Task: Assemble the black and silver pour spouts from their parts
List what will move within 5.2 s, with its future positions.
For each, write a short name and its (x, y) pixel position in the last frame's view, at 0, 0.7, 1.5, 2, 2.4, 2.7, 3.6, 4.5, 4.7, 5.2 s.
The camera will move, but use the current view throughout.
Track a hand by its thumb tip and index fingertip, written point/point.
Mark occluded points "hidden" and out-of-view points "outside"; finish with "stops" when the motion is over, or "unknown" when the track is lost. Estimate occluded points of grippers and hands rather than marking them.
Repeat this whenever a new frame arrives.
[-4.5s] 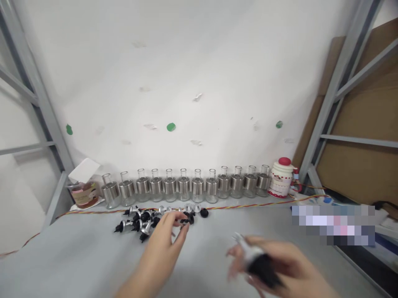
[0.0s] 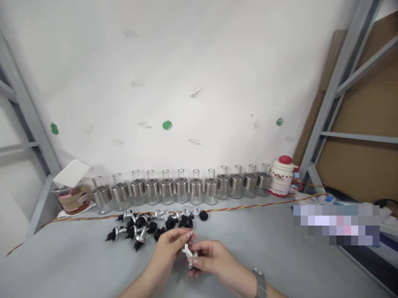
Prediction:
black and silver pour spout: (190, 258) (193, 249) (192, 254) (191, 254) (192, 253) (191, 254) (194, 245) (198, 240) (194, 240) (162, 213)
left hand: (191, 233)/(192, 234) (190, 232)/(192, 232) (191, 232)/(191, 233) (190, 233)/(190, 234) (191, 232)/(191, 236) (191, 231)/(190, 237) (201, 256)/(195, 230) (203, 249)/(206, 240) (200, 246)/(203, 241) (170, 214)/(170, 206)
right hand: (190, 261)/(187, 255) (193, 247)/(191, 248) (192, 252)/(188, 252) (192, 251)/(187, 253) (193, 249)/(187, 252) (193, 249)/(188, 253) (197, 240)/(191, 242) (202, 230)/(196, 229) (198, 235)/(192, 234) (190, 232)/(185, 223)

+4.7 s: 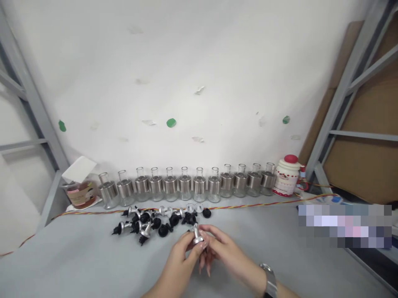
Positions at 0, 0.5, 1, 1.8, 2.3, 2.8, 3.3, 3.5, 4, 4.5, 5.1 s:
black and silver pour spout: (198, 237) (167, 210) (163, 208) (165, 211) (189, 236) (185, 233) (188, 237) (181, 231) (184, 236) (188, 239) (184, 236)
small thin black spout piece: hidden hidden hidden (194, 204) (212, 219) (198, 238) (200, 233) (200, 235) hidden hidden (206, 235)
left hand: (204, 242)/(207, 238) (174, 211)/(175, 203) (170, 207)/(171, 204) (174, 210)/(173, 204) (199, 235)/(198, 236) (194, 229)/(193, 235) (199, 235)/(197, 240) (196, 229)/(190, 231) (198, 239)/(192, 235) (198, 247)/(195, 238) (202, 245)/(191, 235)
right hand: (203, 232)/(196, 231) (194, 229)/(189, 220) (183, 220)/(182, 221) (195, 207)/(194, 206) (217, 213)/(216, 217) (202, 233)/(207, 242) (204, 230)/(206, 245) (204, 232)/(206, 245) (198, 240)/(201, 252) (199, 239)/(203, 252) (205, 227)/(213, 239)

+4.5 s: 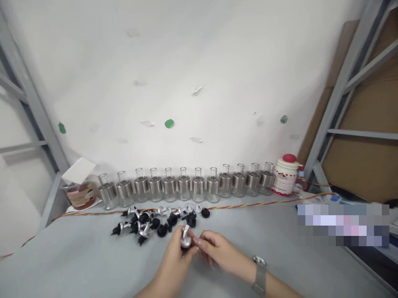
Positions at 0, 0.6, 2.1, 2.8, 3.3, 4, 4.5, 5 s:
black and silver pour spout: (186, 238) (183, 236) (197, 248) (194, 250) (194, 252) (194, 252) (193, 252) (185, 250)
small thin black spout piece: hidden (205, 235) (203, 239) (200, 239) (201, 238) (200, 241) (198, 244) (193, 237)
left hand: (196, 247)/(193, 237) (200, 245)/(190, 235) (200, 241)/(202, 257) (196, 235)/(201, 253) (196, 235)/(200, 253) (195, 236)/(201, 254) (196, 236)/(197, 257) (192, 227)/(189, 251)
right hand: (197, 239)/(201, 252) (203, 226)/(211, 238) (204, 228)/(209, 244) (205, 231)/(207, 245) (205, 237)/(199, 239) (205, 240)/(198, 246) (203, 239)/(202, 249) (208, 234)/(200, 229)

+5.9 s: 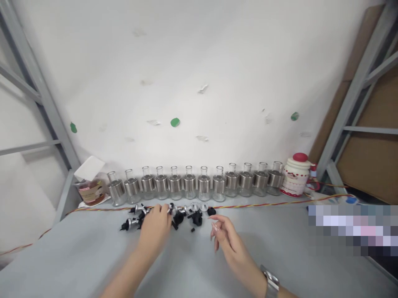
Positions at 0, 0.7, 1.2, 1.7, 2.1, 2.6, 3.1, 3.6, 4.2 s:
round black stopper base: (211, 211) (211, 211) (212, 211) (217, 215) (216, 226) (218, 224) (213, 229) (207, 235) (208, 233)
silver spout top: hidden hidden hidden hidden hidden (188, 201) (202, 231) stops
left hand: (169, 214)/(171, 214) (165, 210)/(163, 205) (179, 221)/(182, 209) (180, 220)/(183, 212) (181, 217)/(187, 208) (189, 205)/(190, 205) (200, 222)/(199, 229) (199, 228)/(200, 223) (201, 227)/(202, 231)
right hand: (218, 227)/(212, 220) (212, 231)/(206, 225) (218, 222)/(210, 207) (219, 220)/(213, 210) (215, 226)/(208, 223) (216, 220)/(213, 219) (215, 225)/(212, 224) (211, 229)/(207, 230) (212, 228)/(210, 226)

